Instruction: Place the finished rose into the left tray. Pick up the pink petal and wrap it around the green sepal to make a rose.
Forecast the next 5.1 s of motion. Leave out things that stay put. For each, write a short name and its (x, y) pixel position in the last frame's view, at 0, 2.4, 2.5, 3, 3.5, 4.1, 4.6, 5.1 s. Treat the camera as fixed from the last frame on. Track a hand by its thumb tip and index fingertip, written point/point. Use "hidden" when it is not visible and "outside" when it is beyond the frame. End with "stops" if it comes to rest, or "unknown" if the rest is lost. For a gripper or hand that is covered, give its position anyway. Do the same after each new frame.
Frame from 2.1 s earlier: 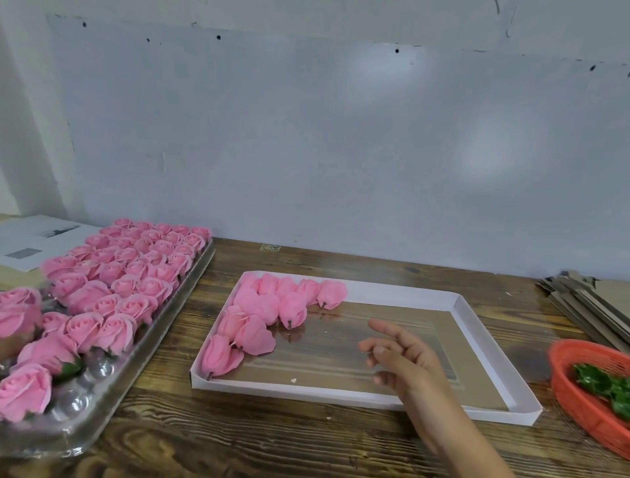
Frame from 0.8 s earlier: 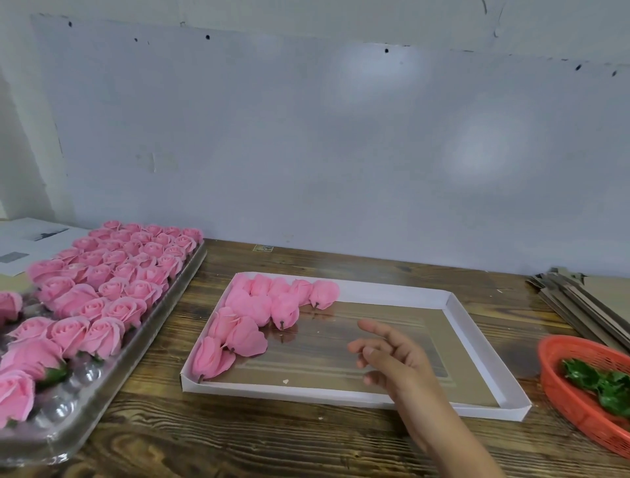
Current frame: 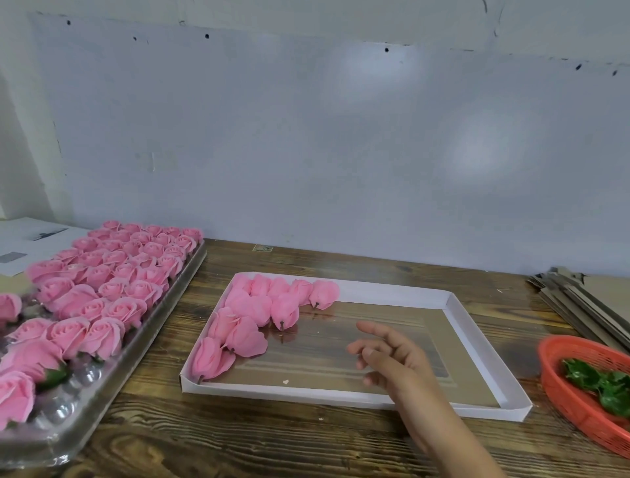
pink artificial rose head: (324, 294) (324, 294) (324, 294) (324, 294) (320, 290) (348, 296) (325, 314) (322, 321)

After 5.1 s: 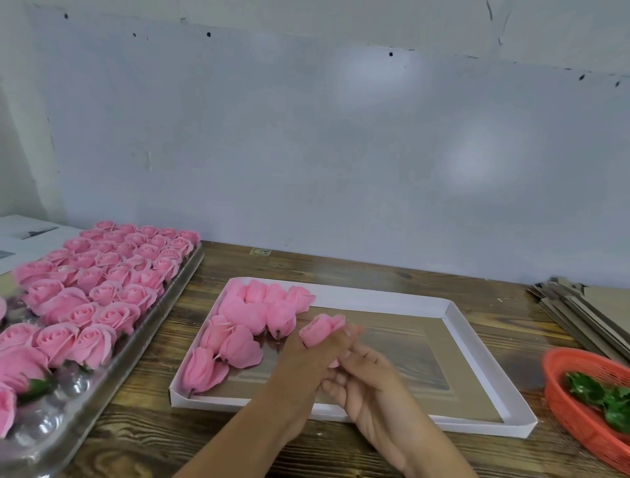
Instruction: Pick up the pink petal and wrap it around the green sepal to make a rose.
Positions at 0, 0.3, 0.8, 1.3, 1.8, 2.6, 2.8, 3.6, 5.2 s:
pink artificial rose head: (322, 330) (321, 338) (319, 344) (317, 346) (336, 344) (342, 341) stops
left hand: (360, 330)/(361, 333) (357, 327)/(360, 339) (345, 314)/(360, 335) (335, 313)/(355, 329) (360, 341)/(356, 333) (353, 343)/(352, 324) (352, 345)/(354, 327) (347, 344)/(349, 328) (344, 343)/(345, 330)
right hand: (328, 349)/(308, 341) (326, 346)/(304, 349) (327, 343)/(313, 362) (320, 347)/(303, 359) (353, 326)/(324, 379) (350, 338)/(339, 330) (358, 334)/(338, 334) (462, 339)/(448, 327) (589, 364)/(595, 363)

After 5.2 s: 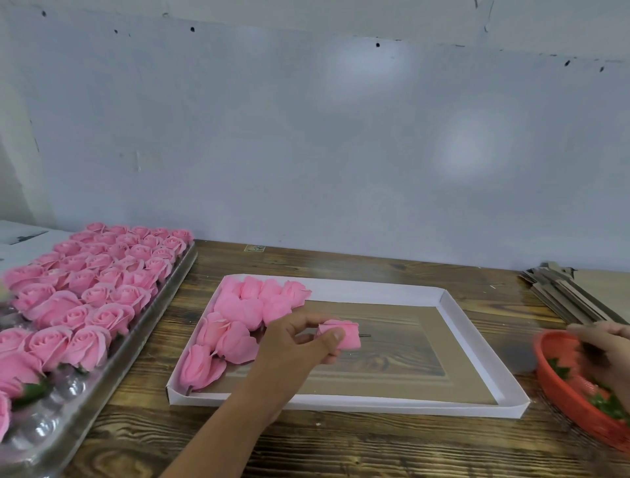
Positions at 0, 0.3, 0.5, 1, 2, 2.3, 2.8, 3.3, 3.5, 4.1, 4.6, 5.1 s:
green plastic sepal: hidden hidden hidden hidden hidden hidden hidden hidden (439, 324) (365, 328) stops

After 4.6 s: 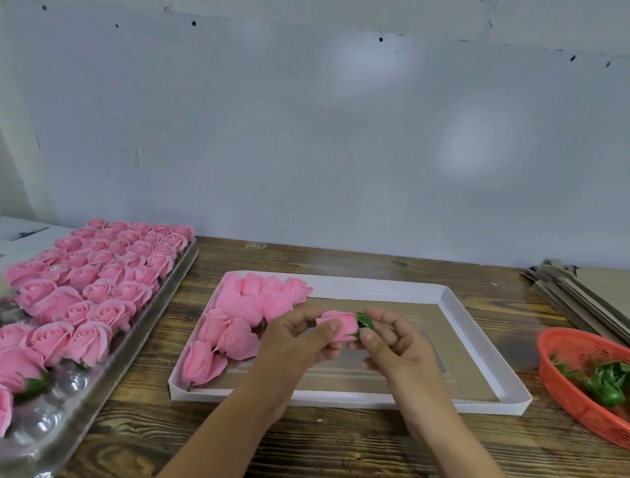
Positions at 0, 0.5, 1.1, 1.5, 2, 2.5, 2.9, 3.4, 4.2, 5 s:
green plastic sepal: (364, 322) (362, 324) (358, 325) (362, 327) (361, 326) (355, 327) (352, 336) (354, 341) (355, 343) hidden
left hand: (340, 322)/(345, 312) (340, 325)/(347, 315) (337, 323)/(343, 312) (338, 324)/(344, 311) (337, 323)/(343, 314) (339, 324)/(346, 313) (343, 330)/(349, 317) (350, 339)/(352, 322) (356, 353)/(336, 289) (354, 352)/(338, 285)
right hand: (360, 333)/(360, 313) (359, 337)/(361, 313) (360, 340)/(362, 315) (370, 334)/(359, 316) (369, 334)/(362, 317) (360, 335)/(351, 321) (360, 339)/(349, 328) (361, 346)/(349, 329) (362, 340)/(352, 326) (339, 360)/(329, 338)

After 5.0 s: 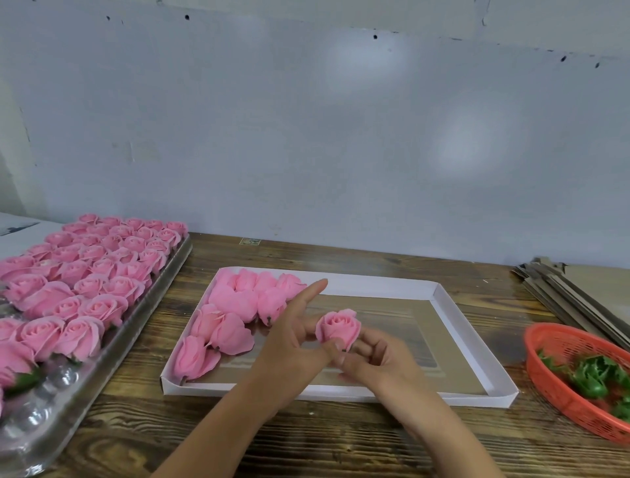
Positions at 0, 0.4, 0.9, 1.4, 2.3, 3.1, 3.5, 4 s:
pink artificial rose head: (338, 328) (329, 352) (335, 338) (333, 349) (328, 346) (335, 339) (343, 324) (339, 319)
left hand: (346, 346)/(331, 281) (351, 329)/(359, 333) (363, 341)/(356, 295) (367, 359)/(375, 346) (364, 357)/(368, 344) (366, 357)/(362, 319) (358, 349)/(358, 318) (348, 343)/(327, 291)
right hand: (331, 354)/(321, 332) (320, 367)/(308, 362) (329, 362)/(319, 365) (329, 376)/(310, 365) (325, 369)/(302, 347) (330, 360)/(310, 346) (334, 349)/(332, 325) (330, 342)/(335, 318)

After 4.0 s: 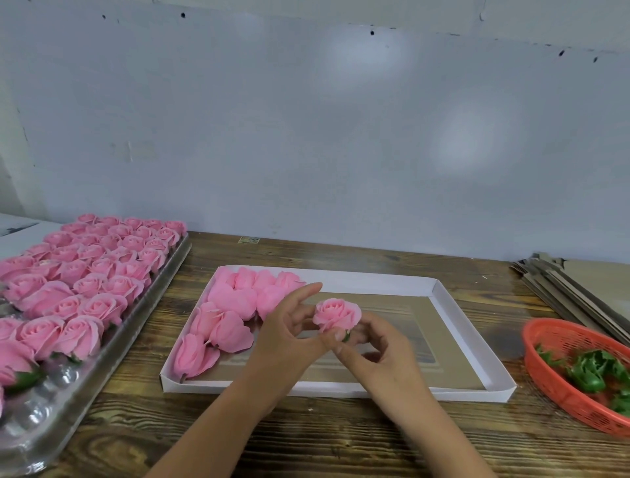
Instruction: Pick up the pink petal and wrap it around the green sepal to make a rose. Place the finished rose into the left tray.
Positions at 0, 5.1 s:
left hand: (346, 340)/(325, 288) (33, 304)/(64, 274)
right hand: (328, 338)/(333, 315) (362, 339)/(351, 321)

